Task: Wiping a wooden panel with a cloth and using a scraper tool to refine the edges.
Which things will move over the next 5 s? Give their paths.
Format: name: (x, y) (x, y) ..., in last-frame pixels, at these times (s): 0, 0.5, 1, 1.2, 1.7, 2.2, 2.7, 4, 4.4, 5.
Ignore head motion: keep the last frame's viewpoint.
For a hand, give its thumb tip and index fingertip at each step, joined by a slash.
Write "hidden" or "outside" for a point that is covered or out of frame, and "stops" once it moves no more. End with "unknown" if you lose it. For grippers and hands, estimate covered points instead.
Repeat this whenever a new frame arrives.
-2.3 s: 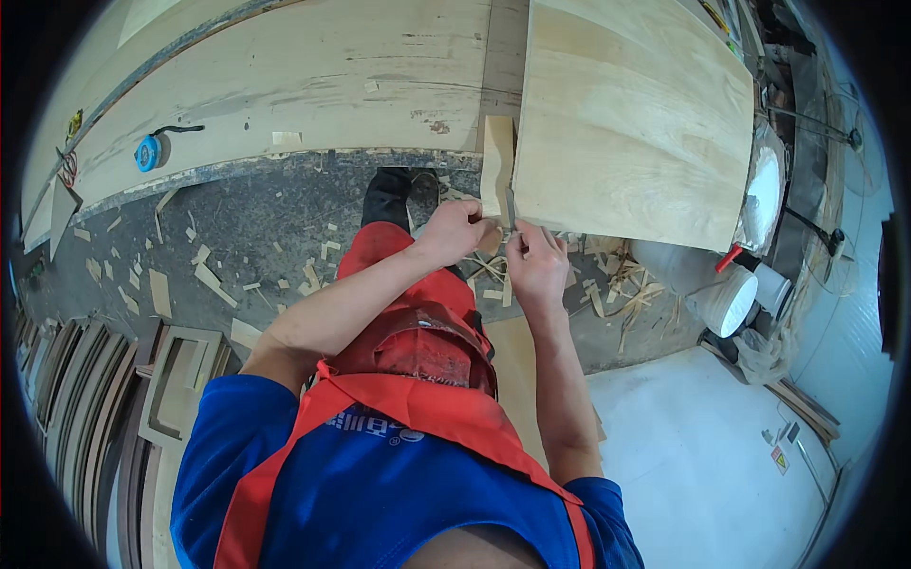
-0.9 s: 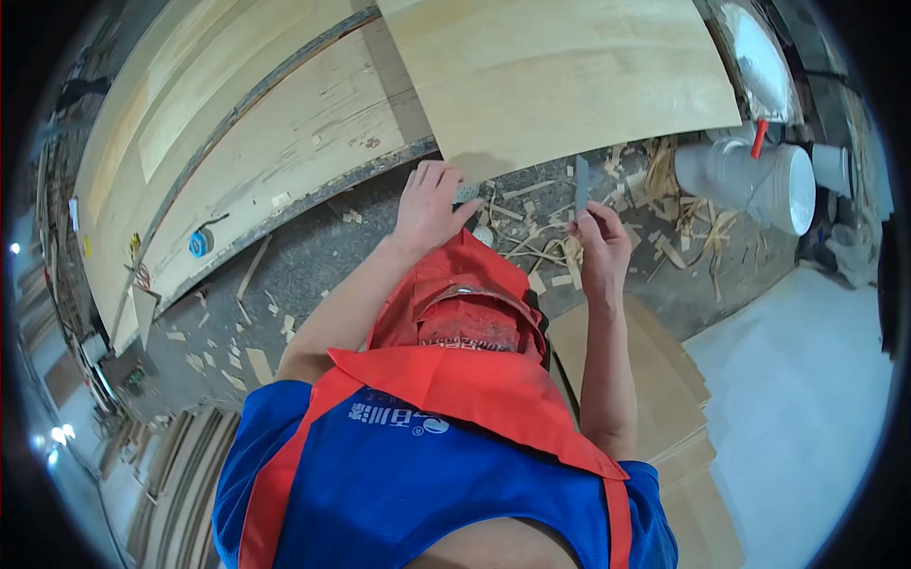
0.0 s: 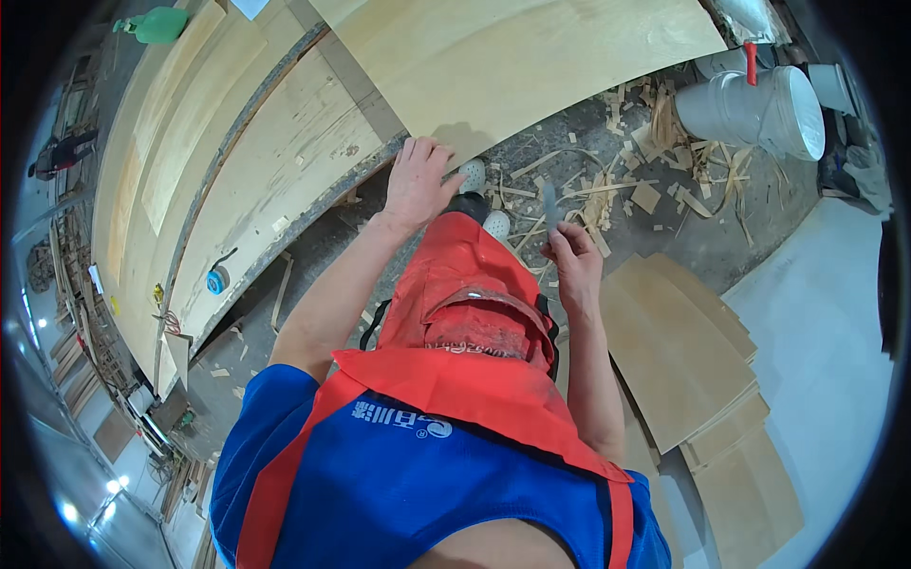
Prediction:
light veneered wooden panel: (510, 40) (510, 40) (510, 40) (510, 40) (510, 40) (510, 40) (510, 40) (528, 54) (498, 84) (485, 89)
metal scraper blade: (549, 208) (538, 199) (549, 200) (560, 191) (644, 107) (678, 64) (744, 117) (710, 59) (676, 43) outside
left hand: (458, 174)/(450, 157) (448, 181)/(445, 149) (428, 213)/(424, 166) (396, 224)/(383, 194) (472, 189)/(455, 206) (601, 133)/(605, 147) (638, 73)/(637, 81) (576, 201)/(580, 194) (522, 252)/(531, 246) (416, 228)/(431, 216)
right hand: (555, 229)/(554, 224) (543, 220)/(542, 213) (553, 221)/(551, 216) (564, 211)/(561, 208) (647, 129)/(643, 129) (694, 81)/(689, 83) (754, 137)/(748, 138) (729, 73)/(725, 73) (694, 47)/(692, 51) outside

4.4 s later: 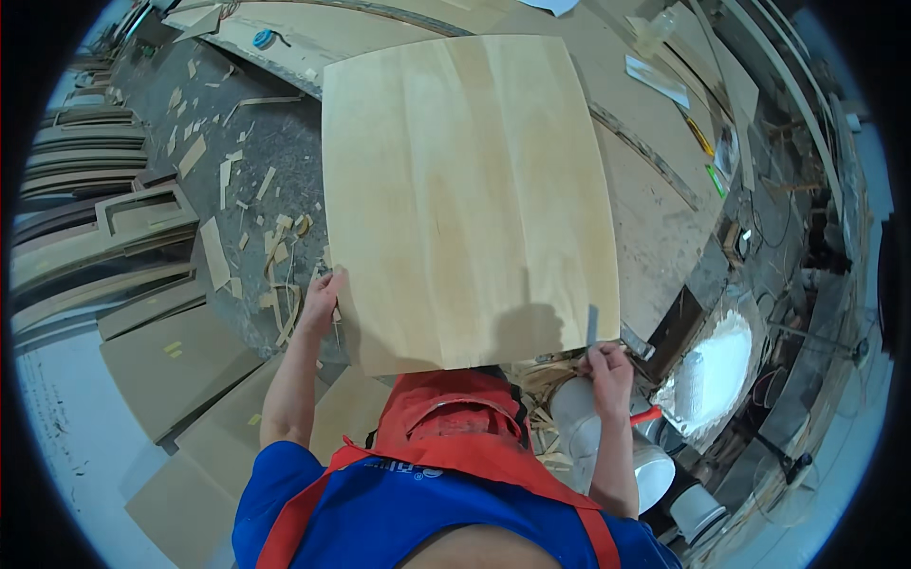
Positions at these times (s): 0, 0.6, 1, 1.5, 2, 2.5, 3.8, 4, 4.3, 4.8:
light veneered wooden panel: (467, 192) (463, 190) (478, 188) (476, 177) (461, 170) (454, 168) (417, 162) stops
metal scraper blade: (592, 327) (593, 145) (615, 164) (622, 182) (640, 210) (545, 170) (298, 236) stops
left hand: (340, 270)/(349, 277) (326, 176)/(342, 186) (337, 149)/(353, 162) (323, 165)/(329, 186) (330, 212)/(334, 218) (302, 232)/(309, 237) (319, 244)/(325, 247) stops
right hand: (599, 344)/(595, 345) (599, 157)/(595, 159) (617, 180)/(613, 182) (625, 200)/(621, 200) (643, 227)/(641, 227) (557, 188)/(556, 189) (298, 227)/(304, 222) stops

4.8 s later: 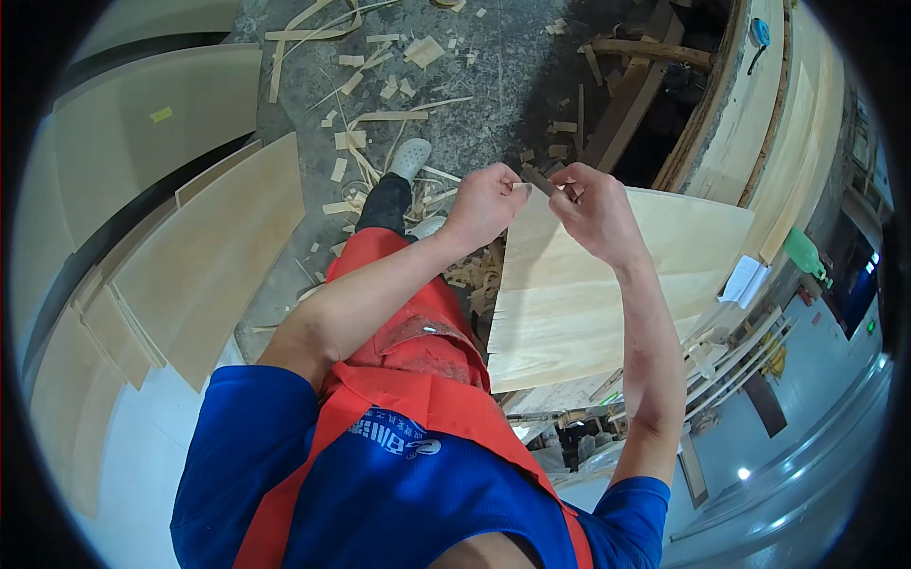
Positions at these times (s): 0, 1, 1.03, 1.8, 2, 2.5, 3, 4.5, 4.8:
metal scraper blade: (538, 181) (535, 194) (533, 194) (524, 214) (527, 225) (525, 246) (515, 264) (514, 310) (515, 311)
left hand: (525, 190)/(518, 190) (521, 192)/(500, 173) (521, 193)/(500, 173) (512, 212)/(487, 184) (514, 219)/(493, 191) (511, 235)/(490, 209) (510, 259)/(490, 230) (501, 297)/(482, 270) (500, 301)/(479, 273)
right hand: (561, 196)/(557, 185) (548, 214)/(547, 209) (545, 211)/(544, 208) (536, 234)/(536, 231) (535, 243)/(535, 241) (531, 264)/(531, 265) (527, 283)/(526, 285) (519, 323)/(519, 324) (517, 325)/(518, 325)

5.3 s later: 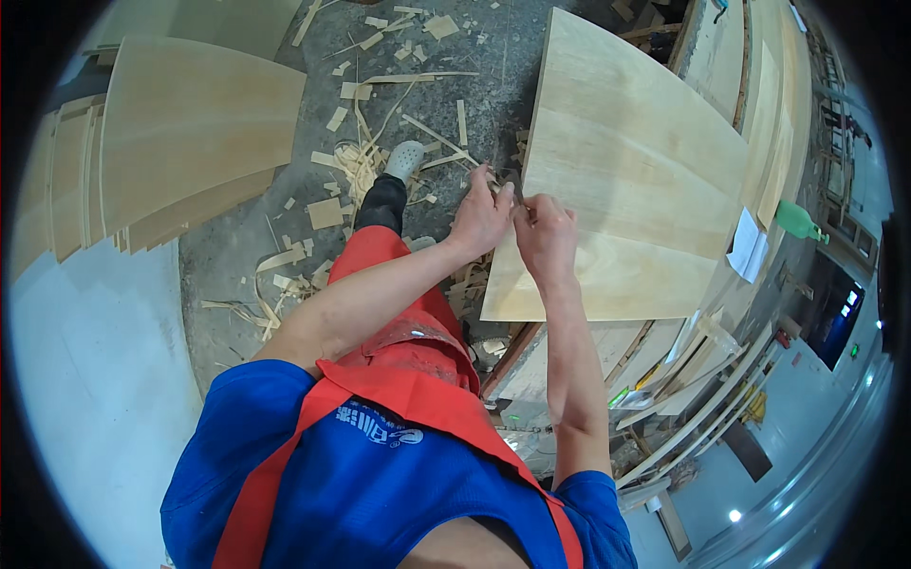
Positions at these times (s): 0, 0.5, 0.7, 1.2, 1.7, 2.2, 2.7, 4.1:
metal scraper blade: (521, 196) (520, 221) (518, 219) (515, 237) (515, 246) (507, 261) (502, 277) (499, 311)
left hand: (510, 187)/(482, 166) (509, 212)/(482, 188) (504, 215)/(478, 191) (505, 227)/(479, 203) (502, 236)/(478, 212) (497, 250)/(477, 225) (491, 268)/(476, 252) (486, 312)/(478, 311)
right hand: (530, 212)/(531, 213) (527, 238)/(527, 238) (525, 243)/(527, 243) (521, 256)/(523, 257) (519, 267)/(520, 268) (513, 279)/(516, 280) (507, 295)/(509, 296) (498, 325)/(502, 327)

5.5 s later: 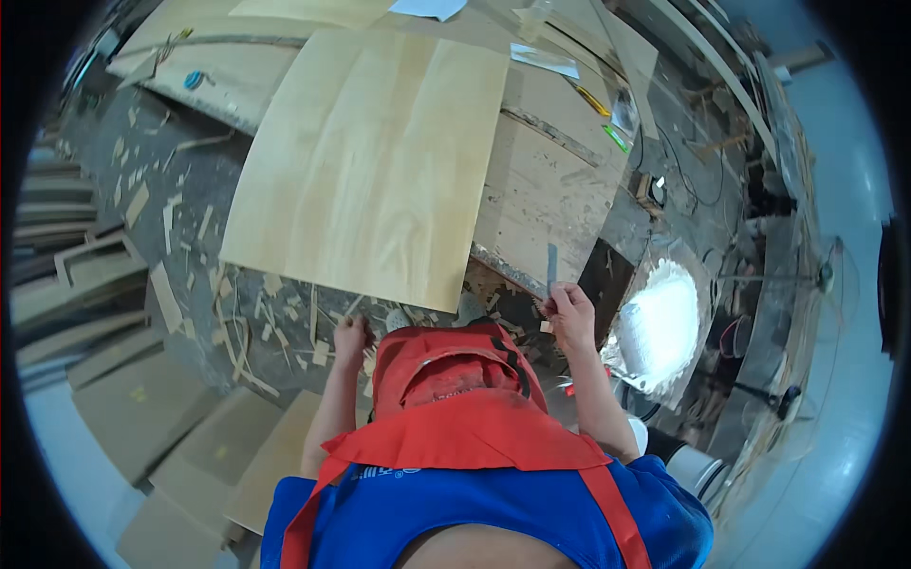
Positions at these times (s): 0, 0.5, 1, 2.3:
metal scraper blade: (552, 266) (671, 236) (671, 243) hidden
small veneer offcut: (352, 309) (348, 342) hidden (238, 332)
left hand: (360, 314)/(363, 324) (365, 339)/(372, 346) (381, 353)/(387, 360) (241, 336)/(255, 343)
right hand: (555, 284)/(549, 288) (644, 219)/(640, 224) (651, 211)/(646, 216) (561, 253)/(547, 263)

